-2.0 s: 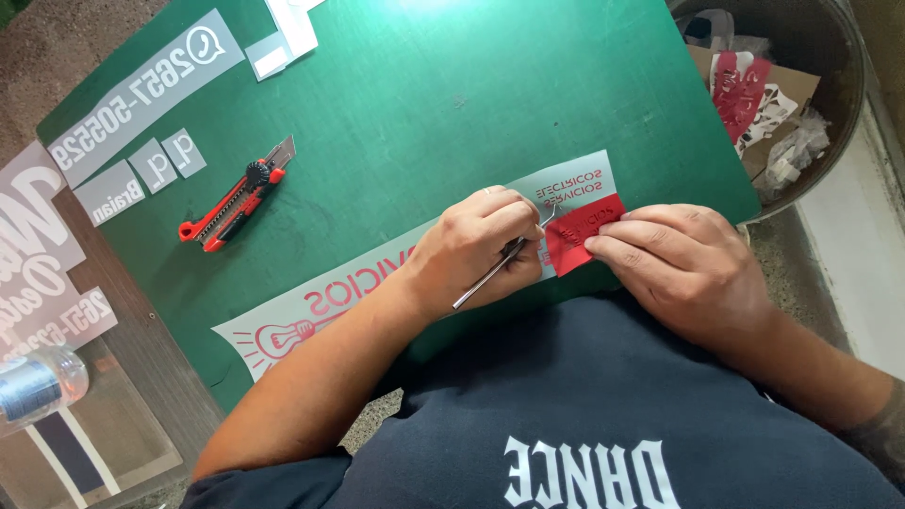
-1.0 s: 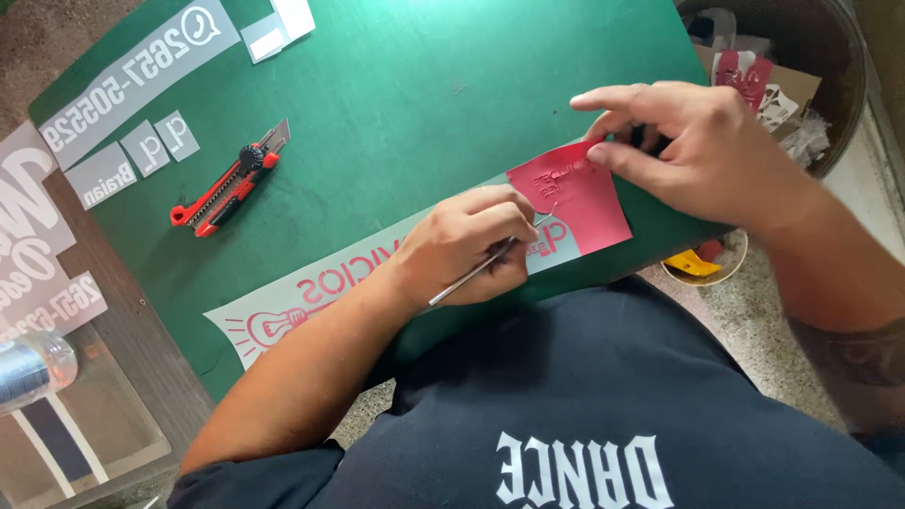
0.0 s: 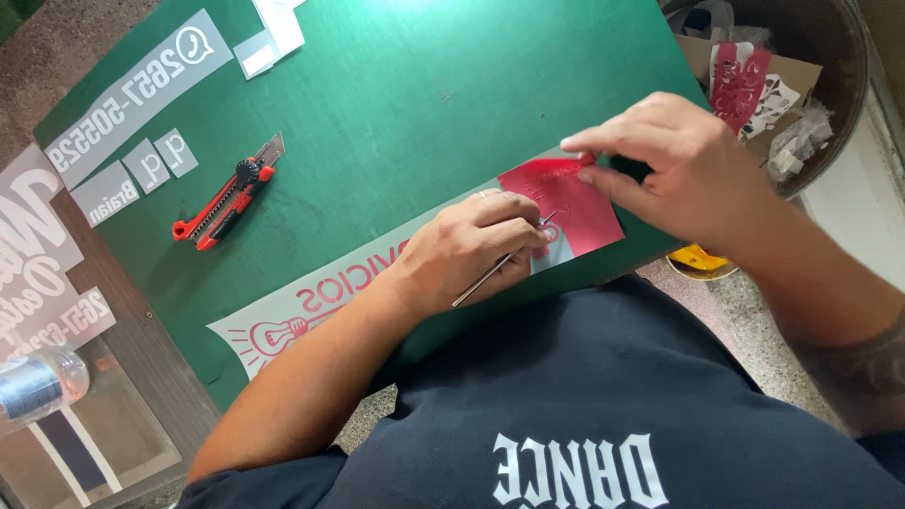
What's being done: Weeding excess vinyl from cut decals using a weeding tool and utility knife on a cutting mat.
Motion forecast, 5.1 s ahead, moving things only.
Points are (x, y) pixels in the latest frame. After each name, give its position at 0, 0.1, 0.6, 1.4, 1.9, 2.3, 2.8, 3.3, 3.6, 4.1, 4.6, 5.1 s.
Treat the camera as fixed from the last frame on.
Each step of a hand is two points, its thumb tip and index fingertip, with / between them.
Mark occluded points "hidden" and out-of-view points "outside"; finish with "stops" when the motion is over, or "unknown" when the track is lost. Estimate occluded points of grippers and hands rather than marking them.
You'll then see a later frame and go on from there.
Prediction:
metal weeding pick: (505, 262) (497, 268) (491, 229) (492, 228) (493, 229) (493, 228) (492, 228) (492, 228) (493, 228) (493, 229) (483, 269) (487, 259)
red excess vinyl piece: (568, 198) (572, 207) (567, 220) (569, 230) (571, 230) (570, 230) (571, 233) (574, 239) (575, 239) (581, 246) (564, 248) (596, 230)
left hand: (532, 240)/(544, 243) (525, 245)/(544, 249) (506, 207)/(509, 209) (502, 199)/(510, 206) (501, 197)/(511, 205) (498, 201)/(511, 205) (498, 203)/(512, 207) (501, 201)/(509, 207) (502, 200)/(510, 207) (503, 206)/(512, 205) (498, 246)/(517, 248) (499, 244)/(508, 246)
right hand: (578, 173)/(567, 146) (584, 183)/(579, 171) (602, 226)/(584, 225) (618, 243)/(593, 240) (620, 245)/(594, 240) (622, 251)/(593, 241) (625, 256)/(598, 244) (631, 261)/(605, 249) (630, 266)/(605, 250) (640, 270)/(612, 257) (556, 258)/(565, 229) (587, 255)/(585, 247)

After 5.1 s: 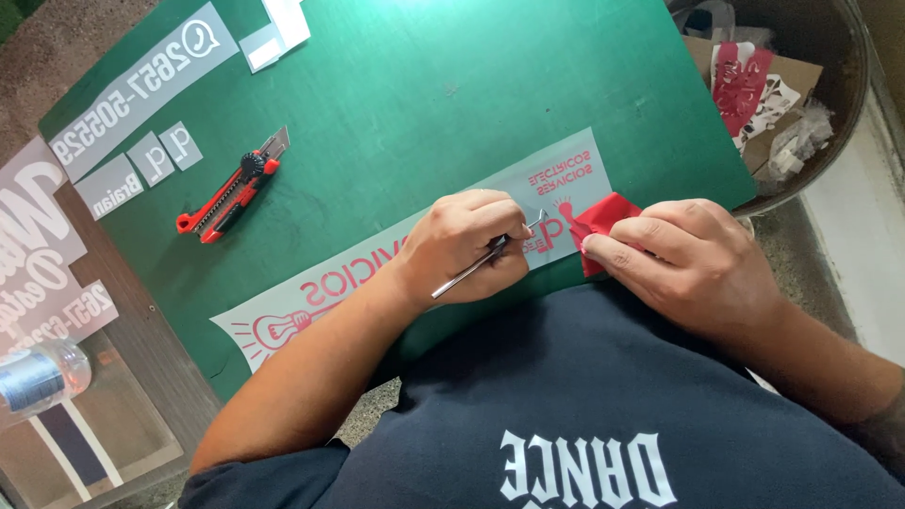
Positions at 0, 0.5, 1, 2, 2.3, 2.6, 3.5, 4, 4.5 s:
metal weeding pick: (492, 254) (493, 256) (491, 257) (496, 179) (488, 169) (489, 165) (363, 297) (439, 284) (457, 273)
translucent decal sheet with red lettering: (421, 256) (422, 258) (423, 263) (419, 271) (410, 261) (411, 258) (427, 280) (425, 266) (425, 266)
red excess vinyl piece: (601, 226) (608, 231) (621, 237) (599, 258) (594, 277) (593, 286) (782, 165) hidden hidden
left hand: (504, 240)/(513, 241) (506, 239)/(514, 241) (504, 237)/(513, 242) (525, 177)/(538, 178) (517, 184)/(542, 167) (518, 182)/(542, 166) (339, 297)/(438, 247) (467, 265)/(477, 258) (469, 255)/(483, 253)
right hand: (592, 251)/(590, 243) (611, 255)/(603, 250) (620, 271)/(618, 263) (617, 217)/(626, 229) (625, 259)/(629, 266) (624, 277)/(629, 284) (815, 156)/(825, 163) (781, 113)/(762, 115) (598, 232)/(595, 221)

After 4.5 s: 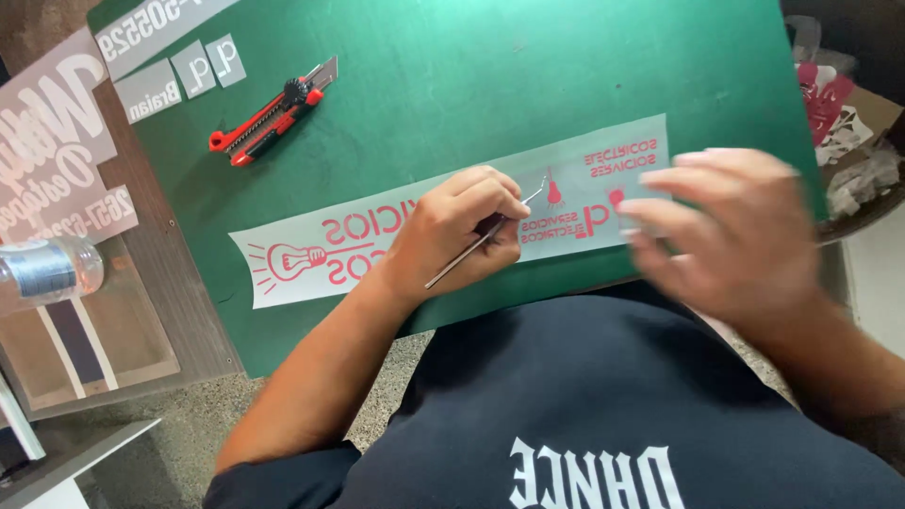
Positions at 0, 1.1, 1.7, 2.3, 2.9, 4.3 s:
metal weeding pick: (488, 235) (499, 249) (490, 231) (481, 241) (484, 250) (484, 263)
left hand: (503, 218)/(520, 218) (522, 211)/(515, 226) (508, 216)/(519, 205) (508, 221)/(519, 223) (517, 234)/(527, 236) (512, 230)/(523, 236)
right hand: (640, 224)/(639, 213) (576, 219)/(568, 189) (577, 221)/(569, 190) (567, 209)/(573, 186) outside unknown

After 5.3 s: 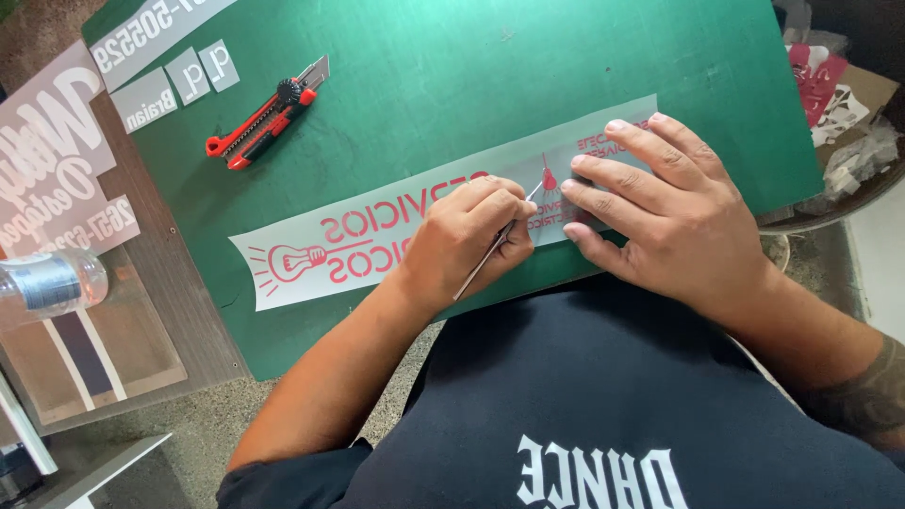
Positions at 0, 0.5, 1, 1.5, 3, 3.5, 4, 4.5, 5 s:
metal weeding pick: (499, 238) (501, 241) (494, 239) (487, 249) (479, 257) (482, 242) (489, 245) stops
left hand: (513, 208)/(526, 213) (522, 212)/(523, 219) (515, 209)/(520, 214) (502, 229)/(518, 230) (506, 233)/(512, 241) (501, 223)/(516, 225) (504, 216)/(520, 224) (513, 210)/(512, 225) (508, 214)/(510, 225)
right hand: (565, 223)/(564, 189) (564, 220)/(567, 188) (566, 215)/(569, 188) (566, 217)/(567, 190) (754, 161)/(721, 141) (899, 99)/(898, 100) unknown

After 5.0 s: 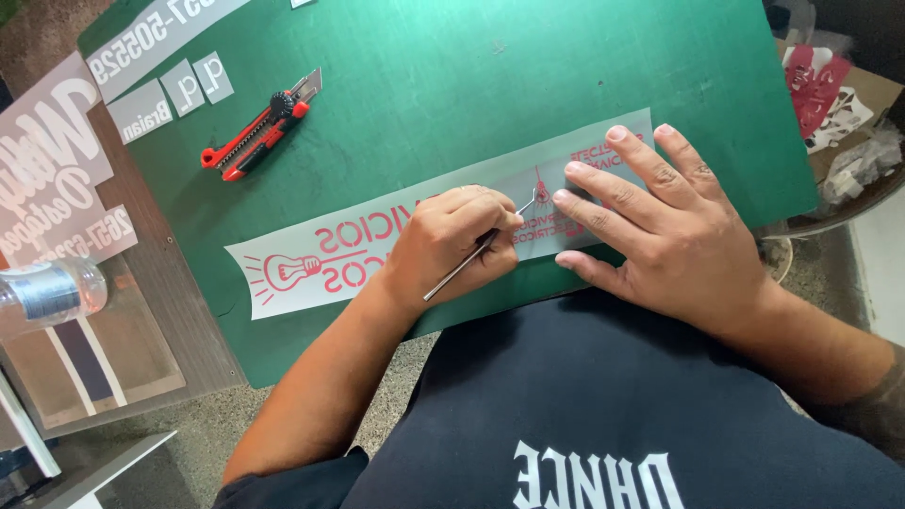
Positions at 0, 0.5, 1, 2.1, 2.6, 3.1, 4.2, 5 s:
metal weeding pick: (482, 247) (480, 247) (466, 262) (463, 274) (484, 265) (425, 266) (481, 275) (489, 272)
translucent decal sheet with red lettering: (450, 225) (450, 225) (450, 225) (450, 225) (450, 225) (403, 241) (396, 238) (396, 238)
left hand: (500, 220)/(502, 231) (500, 219)/(502, 232) (499, 233)/(507, 241) (494, 247)/(503, 259) (512, 244)/(523, 258) (451, 244)/(458, 255) (497, 242)/(506, 254) (508, 242)/(511, 254)
right hand: (554, 259)/(559, 195) (555, 258)/(558, 196) (554, 257)/(559, 198) outside unknown

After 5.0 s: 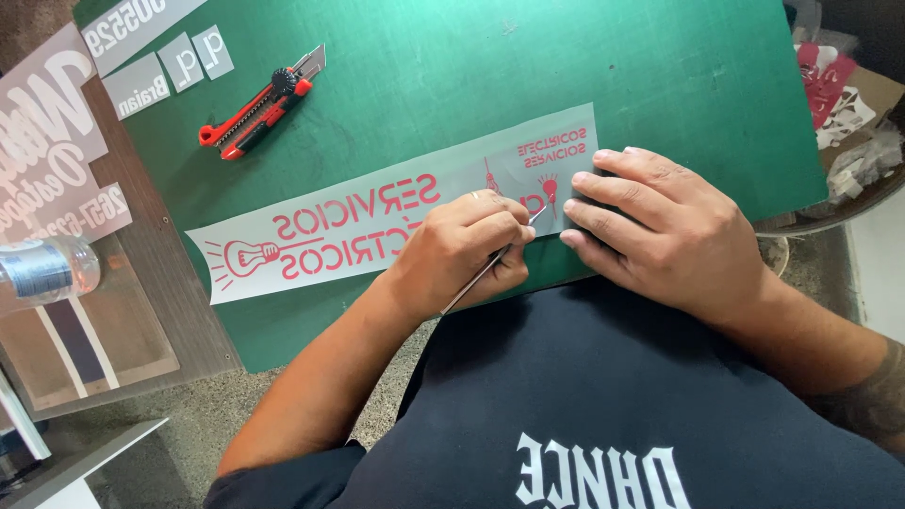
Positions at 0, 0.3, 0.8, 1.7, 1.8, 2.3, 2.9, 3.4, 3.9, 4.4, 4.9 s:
metal weeding pick: (495, 259) (491, 252) (488, 245) (459, 246) (465, 251) (465, 256) (483, 243) (491, 246) (495, 248) (487, 236) (486, 231)
left hand: (516, 229)/(518, 240) (504, 229)/(515, 234) (501, 231)/(519, 225) (492, 231)/(504, 236) (491, 235)/(500, 240) (491, 237)/(495, 246) (506, 222)/(515, 225) (512, 215)/(520, 228) (516, 217)/(522, 230) (507, 220)/(525, 218) (507, 212)/(521, 212)
right hand: (561, 235)/(568, 208) (563, 232)/(570, 210) (571, 226)/(570, 211) outside outside outside (723, 181)/(714, 174) (563, 229)/(563, 195) (570, 220)/(565, 199) stops

